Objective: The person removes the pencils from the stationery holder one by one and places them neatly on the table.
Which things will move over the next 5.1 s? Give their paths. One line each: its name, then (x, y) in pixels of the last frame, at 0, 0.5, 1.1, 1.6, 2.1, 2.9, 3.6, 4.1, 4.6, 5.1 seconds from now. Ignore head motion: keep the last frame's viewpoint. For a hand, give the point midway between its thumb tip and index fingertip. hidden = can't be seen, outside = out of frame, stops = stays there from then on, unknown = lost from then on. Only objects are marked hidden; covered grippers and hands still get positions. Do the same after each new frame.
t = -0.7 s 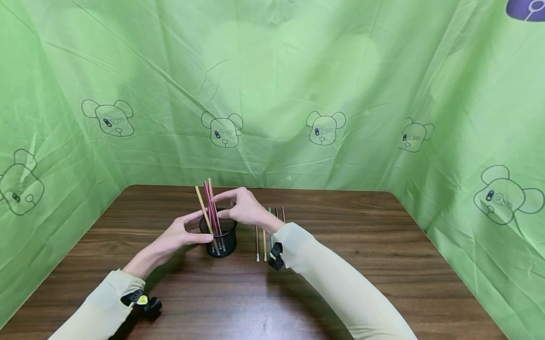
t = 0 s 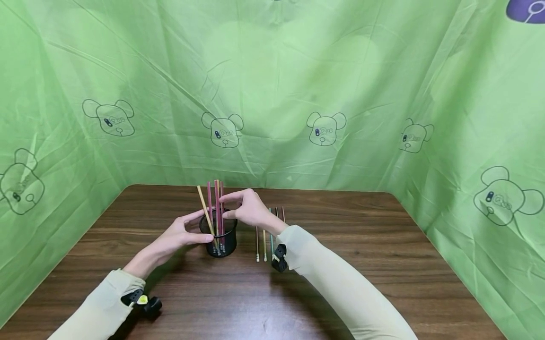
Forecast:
pink pencil: (221, 214) (223, 212) (231, 199) (233, 195) (235, 186) (265, 190) (286, 211) (295, 222) (296, 227) (295, 230)
right hand: (217, 209) (215, 208) (225, 191) (227, 187) (231, 176) (262, 181) (283, 203) (291, 215) (292, 221) (291, 223)

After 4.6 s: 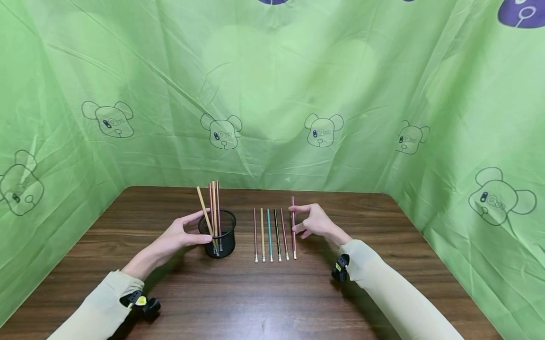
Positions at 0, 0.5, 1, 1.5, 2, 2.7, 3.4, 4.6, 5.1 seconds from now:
right hand: (291, 221) (290, 223) (288, 225) (287, 226) (286, 227) (286, 228) (285, 227) (266, 218) (246, 217)

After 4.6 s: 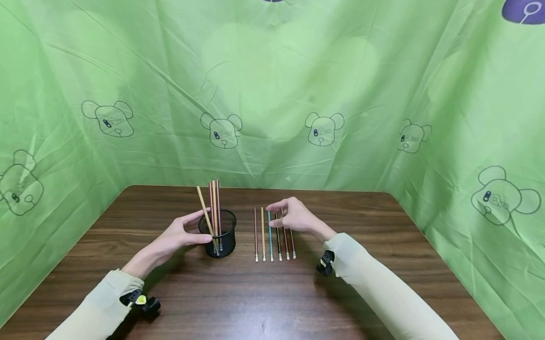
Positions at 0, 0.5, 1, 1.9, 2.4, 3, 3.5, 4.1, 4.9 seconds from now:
pink pencil: (219, 215) (219, 215) (219, 215) (219, 215) (219, 217) (219, 216) (222, 212) (230, 199) (234, 189)
right hand: (266, 218) (246, 217) (233, 213) (215, 210) (214, 212) (214, 212) (214, 207) (223, 192) (228, 182)

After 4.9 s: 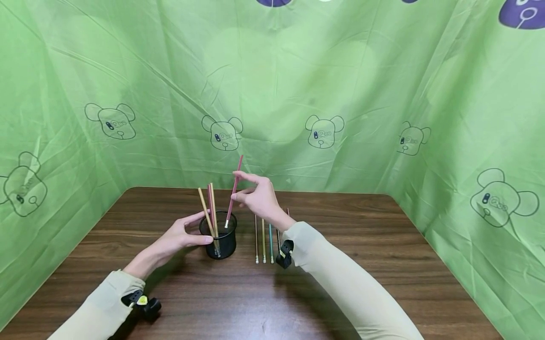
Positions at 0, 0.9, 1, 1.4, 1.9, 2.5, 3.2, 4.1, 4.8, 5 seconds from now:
pink pencil: (234, 191) (254, 191) (259, 193) (275, 201) (291, 212) (298, 225) (299, 228) stops
right hand: (229, 184) (250, 184) (255, 186) (272, 194) (288, 207) (295, 219) (296, 223) (295, 226) stops

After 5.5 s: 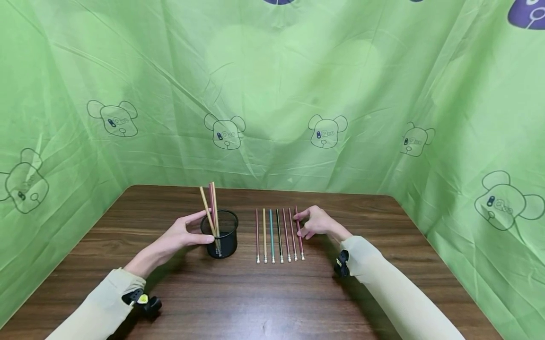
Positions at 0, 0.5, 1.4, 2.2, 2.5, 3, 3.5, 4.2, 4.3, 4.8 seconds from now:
pink pencil: (300, 233) (300, 234) (296, 218) stops
right hand: (295, 229) (296, 230) (290, 220) (250, 210) (237, 207) (217, 210) stops

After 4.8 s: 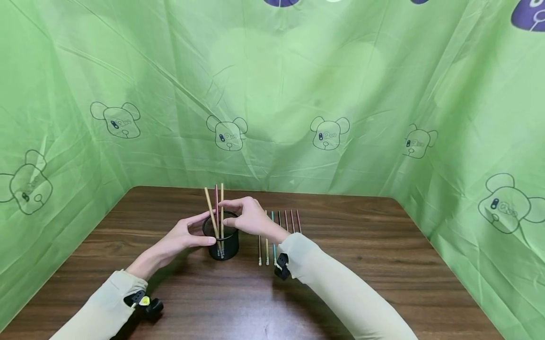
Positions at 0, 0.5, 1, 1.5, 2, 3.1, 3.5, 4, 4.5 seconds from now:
yellow pencil: (222, 218) (225, 213) (232, 203) (234, 199) (234, 195) (249, 193) (271, 200) (293, 214) (307, 225)
right hand: (216, 214) (218, 211) (225, 198) (228, 194) (228, 190) (244, 186) (267, 194) (290, 207) (303, 218)

